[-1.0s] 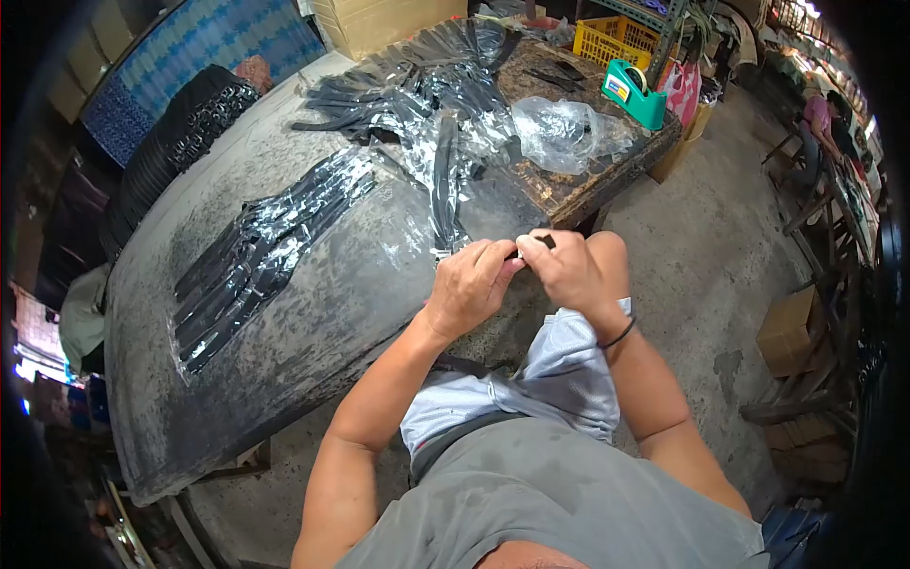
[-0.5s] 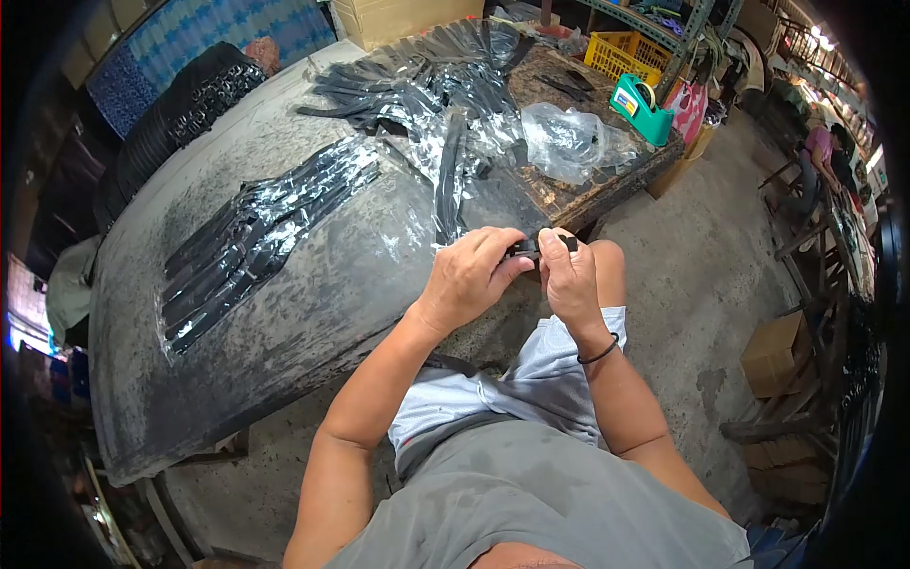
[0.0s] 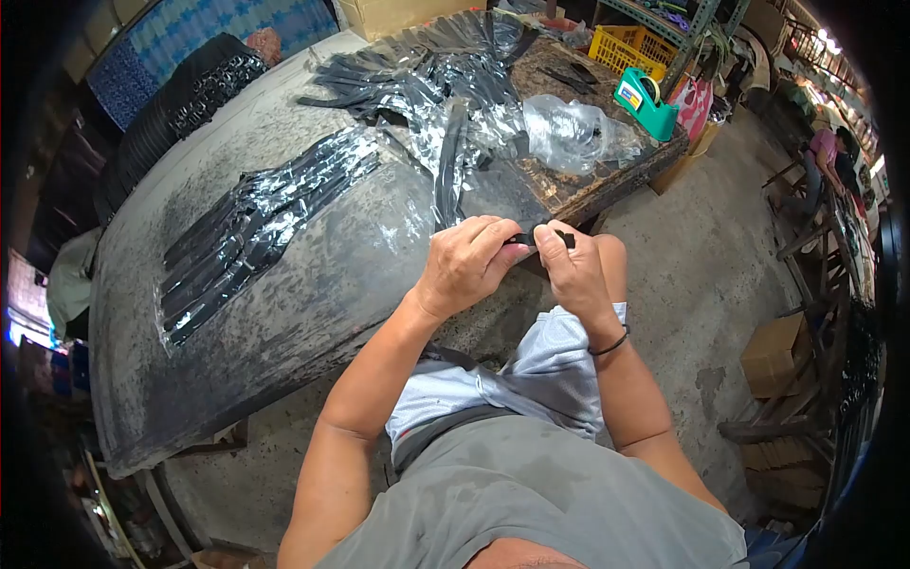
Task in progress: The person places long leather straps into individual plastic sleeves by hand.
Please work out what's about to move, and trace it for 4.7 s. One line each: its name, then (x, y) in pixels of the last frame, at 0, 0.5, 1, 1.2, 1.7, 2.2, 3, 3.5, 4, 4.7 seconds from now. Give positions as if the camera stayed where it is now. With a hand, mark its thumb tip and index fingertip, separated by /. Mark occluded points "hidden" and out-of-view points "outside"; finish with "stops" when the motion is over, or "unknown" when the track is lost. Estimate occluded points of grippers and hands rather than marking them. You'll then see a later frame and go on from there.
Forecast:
black leather belt in clear plastic sleeve: (448, 182) (449, 192) (451, 196) (453, 193) (450, 180) (437, 183) (632, 240) (548, 251) (232, 193) (286, 244)
left hand: (521, 245)/(513, 230) (531, 267)/(507, 204) (518, 239)/(526, 237) (516, 226)/(530, 224) (502, 189)/(525, 193) (474, 140)/(516, 126) (511, 401)/(574, 361) (425, 438)/(444, 426) (138, 330)/(127, 311) (197, 297)/(178, 302)
right hand: (543, 229)/(542, 253) (551, 202)/(561, 211) (519, 135)/(531, 142) (516, 138)/(523, 143) (504, 144)/(507, 141) (503, 178)/(502, 152) unknown

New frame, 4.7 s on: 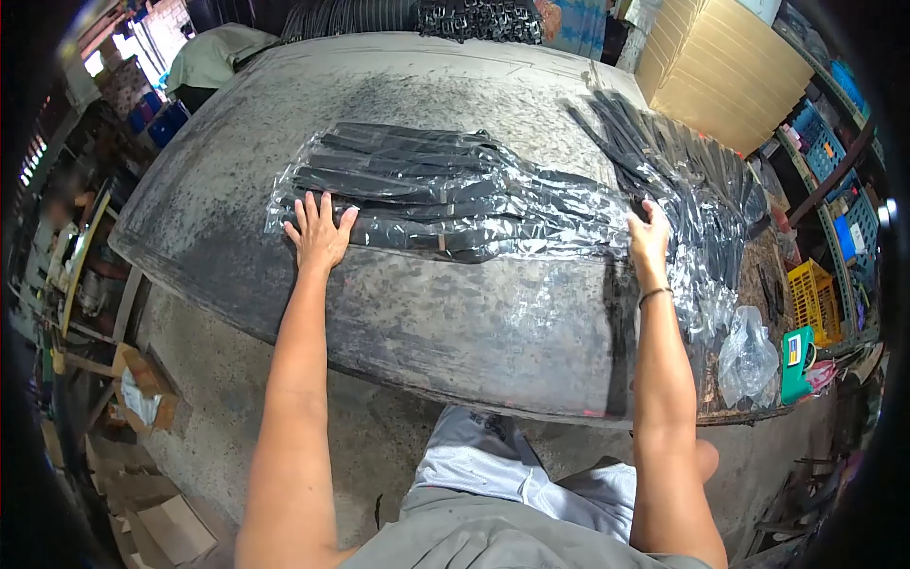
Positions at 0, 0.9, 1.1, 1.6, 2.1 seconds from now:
black leather belt in clear plastic sleeve: (476, 236) (454, 235) stops
left hand: (352, 211)/(324, 193) (327, 174)/(327, 176) (333, 167)/(334, 159) (383, 163)/(375, 134) (514, 194)/(530, 142)
right hand: (636, 213)/(644, 202) (779, 533)/(795, 473) (771, 552)/(798, 491) unknown

